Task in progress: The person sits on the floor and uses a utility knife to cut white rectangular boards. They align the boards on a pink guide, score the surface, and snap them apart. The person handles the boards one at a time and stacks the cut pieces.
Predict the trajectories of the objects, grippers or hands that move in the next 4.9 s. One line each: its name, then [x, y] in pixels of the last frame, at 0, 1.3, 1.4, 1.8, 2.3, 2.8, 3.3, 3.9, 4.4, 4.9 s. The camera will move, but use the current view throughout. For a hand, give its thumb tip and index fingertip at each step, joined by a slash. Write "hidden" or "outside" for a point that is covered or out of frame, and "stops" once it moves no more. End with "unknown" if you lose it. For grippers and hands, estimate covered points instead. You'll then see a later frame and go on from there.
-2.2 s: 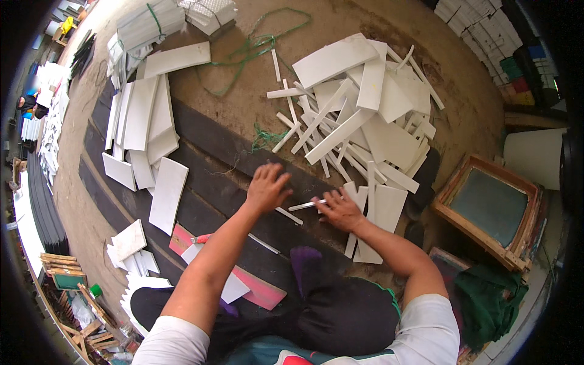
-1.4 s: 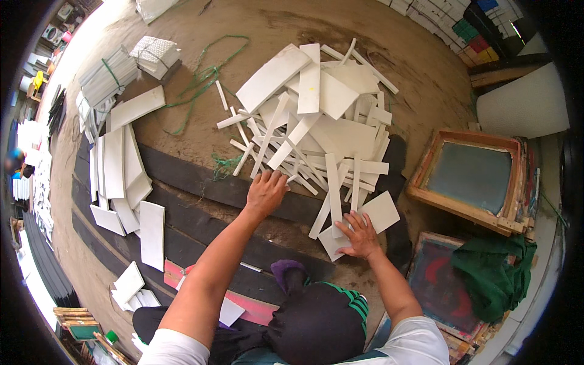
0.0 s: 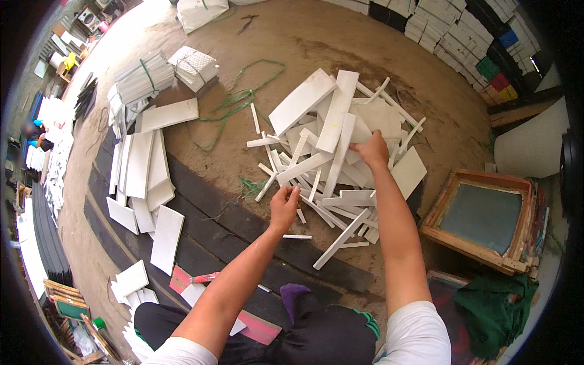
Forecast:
wide white offcut board: [363, 135] [333, 152] stops
short thin white strip: [297, 236] [297, 236] [297, 236] [296, 235] [331, 231] [331, 231] [331, 231] hidden hidden hidden
thin white sliver: [263, 287] [263, 287] [263, 287] [263, 287] [263, 287] [263, 287] [255, 281] [299, 199] [353, 176] hidden
pile of white scraps: [333, 151] [333, 151] [333, 151] [333, 151] [333, 151] [333, 151] [333, 151] [333, 151] [334, 155] [351, 126]
left hand: [296, 187]/[297, 193] [290, 238]/[283, 223] [282, 257]/[276, 242] [262, 286]/[266, 282] [256, 273]/[254, 268] [249, 278]/[241, 270] [252, 275]/[242, 273] [271, 220]/[266, 211] [271, 240]/[269, 221] [256, 226]/[247, 206]
right hand: [357, 143]/[374, 132] [339, 179]/[347, 171] [330, 192]/[340, 179] [304, 236]/[301, 229] [312, 264]/[307, 256] [274, 290]/[265, 285] [273, 290]/[266, 286] [301, 218]/[301, 201] [301, 192]/[284, 182] [277, 198]/[260, 185]

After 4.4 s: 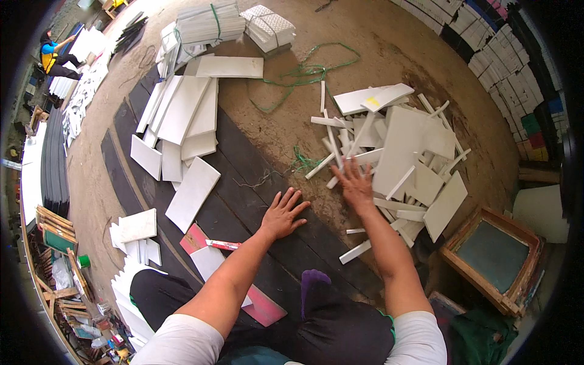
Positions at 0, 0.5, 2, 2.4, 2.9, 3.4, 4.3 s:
pile of white scraps: [388, 157] [409, 132] stops
wide white board: hidden hidden [197, 78] [198, 76] [188, 97] [180, 95] [180, 95]
tied bundle of textured boards: [268, 28] [268, 28] [268, 28] [268, 28] [268, 28] [274, 27] [289, 116]
left hand: [306, 221]/[309, 202] [295, 204]/[292, 180] [263, 168]/[253, 151] [263, 166]/[252, 151] [264, 170]/[254, 156] [262, 169]/[252, 152] [258, 170]/[247, 153]
right hand: [346, 182]/[335, 167] [323, 181]/[310, 163] [203, 148]/[222, 135] [204, 96]/[219, 97] [204, 120]/[213, 108] [276, 41]/[294, 20] [329, 114]/[322, 120]

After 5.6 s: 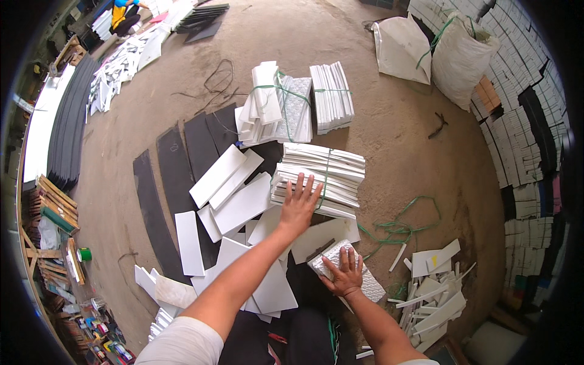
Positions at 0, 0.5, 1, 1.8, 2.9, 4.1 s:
large green-tied board bundle: [319, 180] [313, 172] [284, 186] [425, 233] [421, 230] [421, 230]
neat green-tied board bundle: [331, 96] [331, 96] [331, 96] [331, 96] [331, 96] [319, 168]
left hand: [307, 205]/[317, 186] [301, 187]/[290, 167] [272, 199]/[261, 191] [389, 232]/[378, 232] [296, 226]/[291, 207] [299, 222]/[297, 208]
right hand: [322, 276]/[324, 259] [317, 282]/[319, 264] [318, 282]/[320, 264] [308, 276]/[313, 256] [317, 268]/[332, 247] [340, 211]/[351, 193]

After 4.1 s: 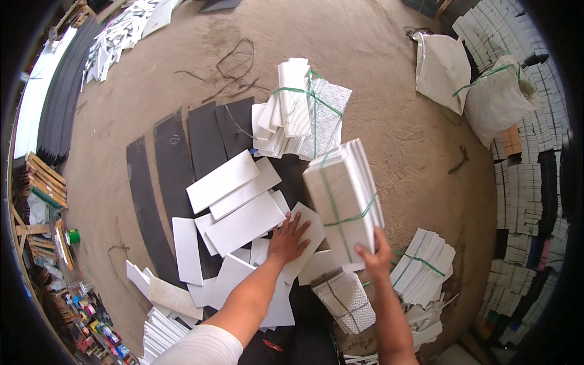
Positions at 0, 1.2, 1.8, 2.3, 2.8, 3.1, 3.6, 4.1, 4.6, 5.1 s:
neat green-tied board bundle: [345, 203] [270, 262] [264, 266] [263, 279] [261, 280] [261, 280] [249, 291] [259, 281] [259, 283] [236, 301]
uneven green-tied board bundle: [301, 111] [312, 110] [341, 239] [346, 234] stops
blue utility knife: hidden hidden [256, 178] [256, 178] [256, 178] [262, 175] [201, 225] [161, 251] stops
loose stack of long white boards: [237, 195] [237, 195] [237, 195] [237, 195] [237, 195] [237, 195] [237, 195] [228, 191] [231, 214] [229, 228]
left hand: [307, 242]/[307, 226] [283, 241]/[269, 222] [268, 243]/[257, 231] [268, 263]/[251, 246] [267, 271]/[251, 253] [267, 274]/[250, 256] [263, 281]/[247, 264] [271, 272]/[256, 254] [262, 283]/[248, 263] [225, 300]/[212, 292]
right hand: [356, 248]/[370, 228] [317, 141]/[320, 146] [358, 283]/[351, 293] [304, 213]/[312, 213] [307, 145]/[319, 134] [266, 185]/[256, 181] [213, 208]/[218, 203] [219, 188]/[225, 167] [247, 232]/[253, 195] [254, 241]/[260, 213]

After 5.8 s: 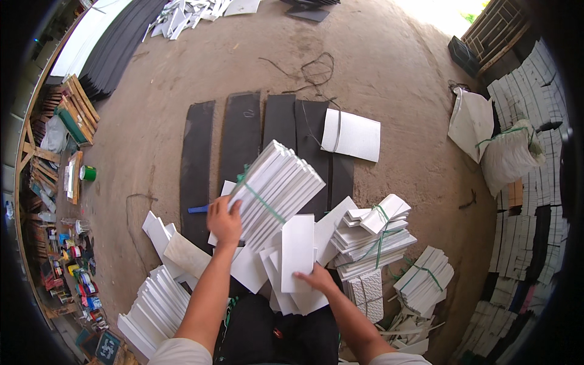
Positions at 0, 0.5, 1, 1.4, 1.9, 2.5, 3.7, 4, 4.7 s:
neat green-tied board bundle: [271, 194] [278, 180] stops
stained square white board: [351, 135] [351, 135] [347, 138] [383, 143] [307, 265] [308, 258] [294, 321] [281, 339] [282, 352]
left hand: [240, 200]/[229, 197] [277, 224]/[246, 221] [279, 227]/[246, 223] [280, 223]/[250, 220] [283, 278]/[266, 267] [287, 278]/[267, 269] [251, 292]/[245, 283] [237, 310]/[228, 308] [246, 320]/[236, 312]
right hand: [295, 274]/[306, 266] [344, 170]/[355, 171] [355, 155]/[380, 157] [391, 160]/[396, 158] [327, 290]/[319, 282] [321, 286]/[315, 271] [310, 334]/[303, 332] [271, 342]/[266, 341] [271, 338]/[277, 331]

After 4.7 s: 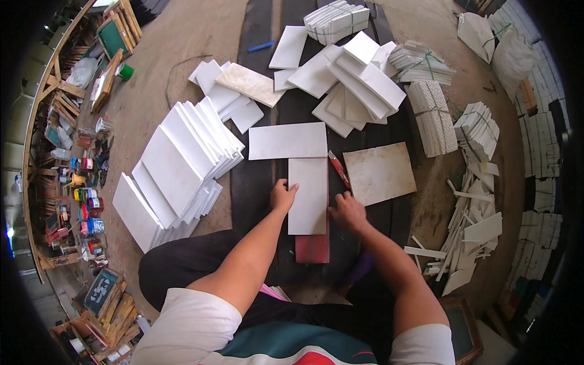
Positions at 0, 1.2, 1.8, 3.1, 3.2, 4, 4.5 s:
stained square white board: [380, 173] [380, 173] [380, 173] [305, 230] stops
white rectangular template board: [308, 196] [284, 212] [344, 193] [288, 232] [286, 232] [286, 228] [277, 233]
left hand: [299, 185]/[285, 181] [270, 197]/[272, 197] [321, 191]/[319, 192] [268, 197]/[282, 190] [268, 197]/[281, 190] [267, 195]/[282, 187] [270, 199]/[274, 191]
right hand: [332, 210]/[339, 199] [309, 208]/[321, 206] [349, 198]/[371, 183] [291, 236]/[312, 214] [291, 236]/[312, 214] [289, 233]/[311, 211] [298, 226]/[306, 210]

